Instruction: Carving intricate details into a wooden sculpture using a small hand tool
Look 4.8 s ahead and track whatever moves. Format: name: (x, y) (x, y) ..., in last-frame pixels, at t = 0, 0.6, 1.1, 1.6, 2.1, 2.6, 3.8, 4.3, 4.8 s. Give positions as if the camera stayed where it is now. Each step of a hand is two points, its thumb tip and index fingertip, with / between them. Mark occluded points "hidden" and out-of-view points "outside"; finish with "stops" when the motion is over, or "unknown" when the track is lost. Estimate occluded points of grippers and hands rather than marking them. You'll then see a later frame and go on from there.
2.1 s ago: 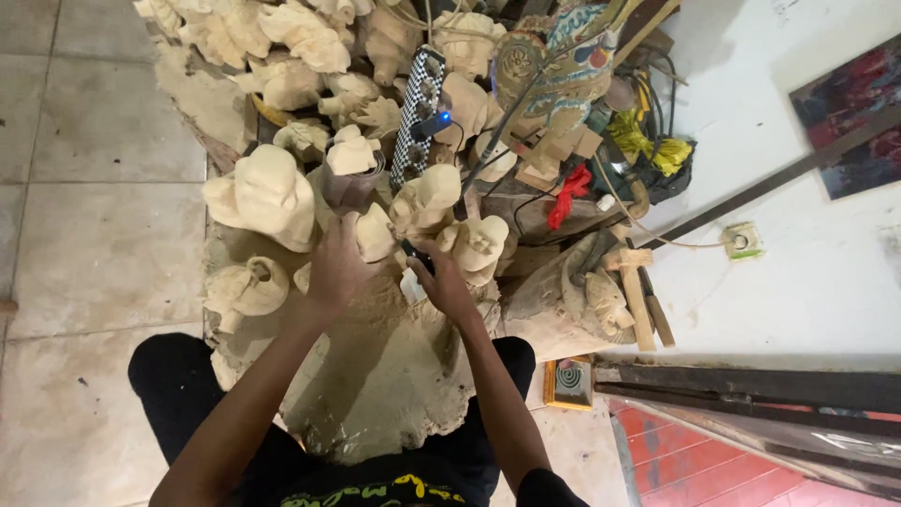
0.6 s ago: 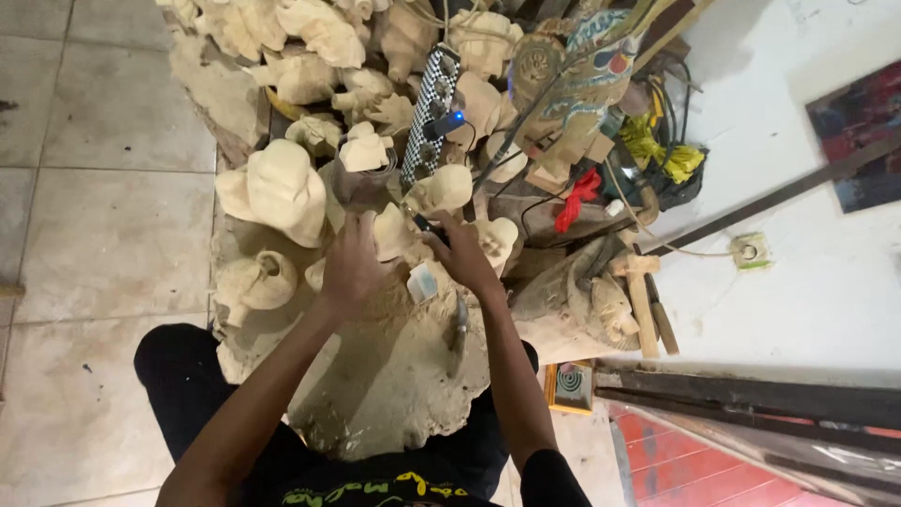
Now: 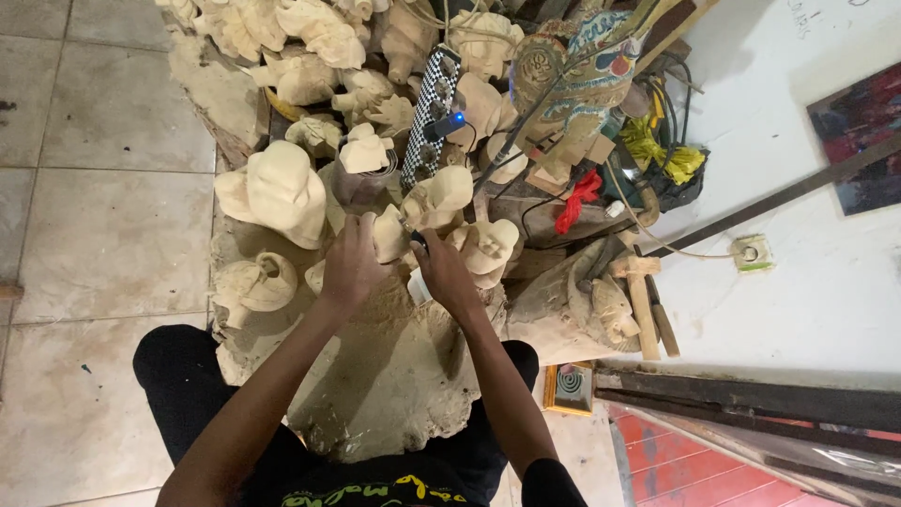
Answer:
right hand: (412, 242)/(416, 239) (406, 236)/(410, 231) (425, 242)/(424, 233) (417, 255)/(420, 243) (415, 253)/(418, 239) (414, 254)/(416, 238) (405, 263)/(407, 250) (417, 249)/(419, 236) (416, 254)/(417, 242)

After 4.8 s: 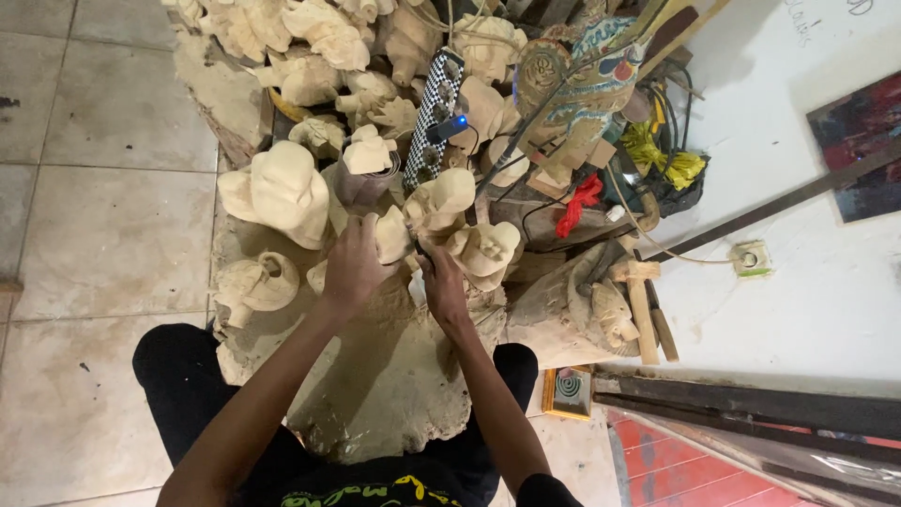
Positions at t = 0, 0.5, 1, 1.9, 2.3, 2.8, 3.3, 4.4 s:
left hand: (400, 263)/(376, 218) (396, 264)/(373, 219) (399, 262)/(375, 220) (392, 262)/(381, 218) (389, 263)/(377, 224) (384, 263)/(376, 227) (388, 258)/(377, 234) (390, 267)/(381, 236)

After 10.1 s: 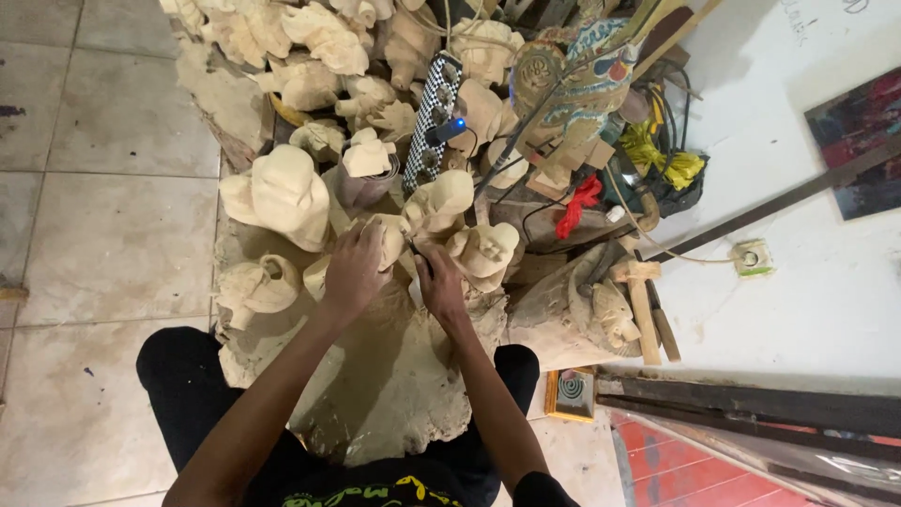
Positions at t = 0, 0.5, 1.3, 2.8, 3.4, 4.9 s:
right hand: (417, 251)/(413, 247) (409, 256)/(407, 258) (407, 256)/(402, 252) (409, 253)/(407, 248) (406, 257)/(401, 248) (401, 246)/(392, 227)

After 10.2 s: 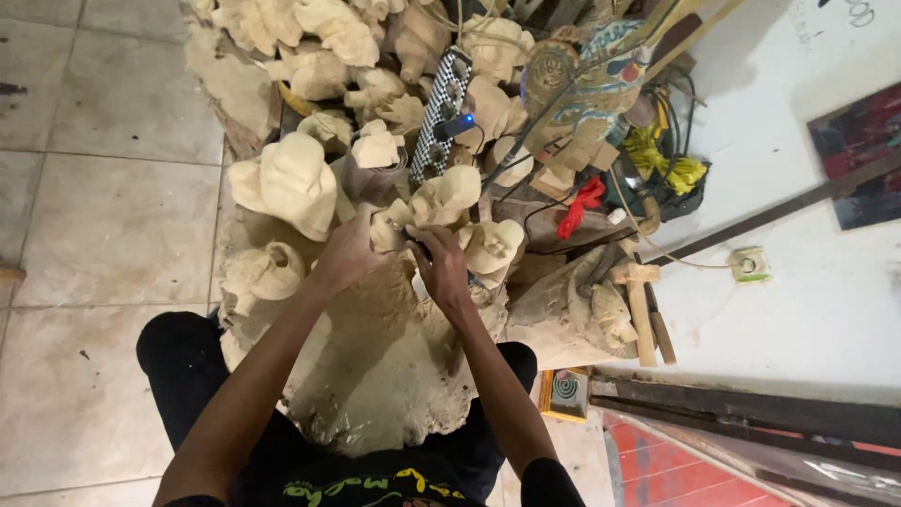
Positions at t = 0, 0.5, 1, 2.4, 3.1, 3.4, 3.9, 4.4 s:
black-handled carving knife: (414, 241) (413, 245) (413, 244) (418, 258) (422, 255) (428, 251) (425, 252) (423, 259)
left hand: (398, 256)/(383, 216) (396, 256)/(378, 220) (395, 256)/(378, 219) (392, 260)/(371, 219) (390, 251)/(367, 207) (404, 247)/(380, 211) stops
right hand: (406, 238)/(410, 229) (406, 243)/(407, 232) (405, 244)/(408, 232) (411, 256)/(417, 249) (415, 250)/(418, 243) (419, 249)/(424, 241) (419, 251)/(422, 243) (415, 252)/(418, 247)

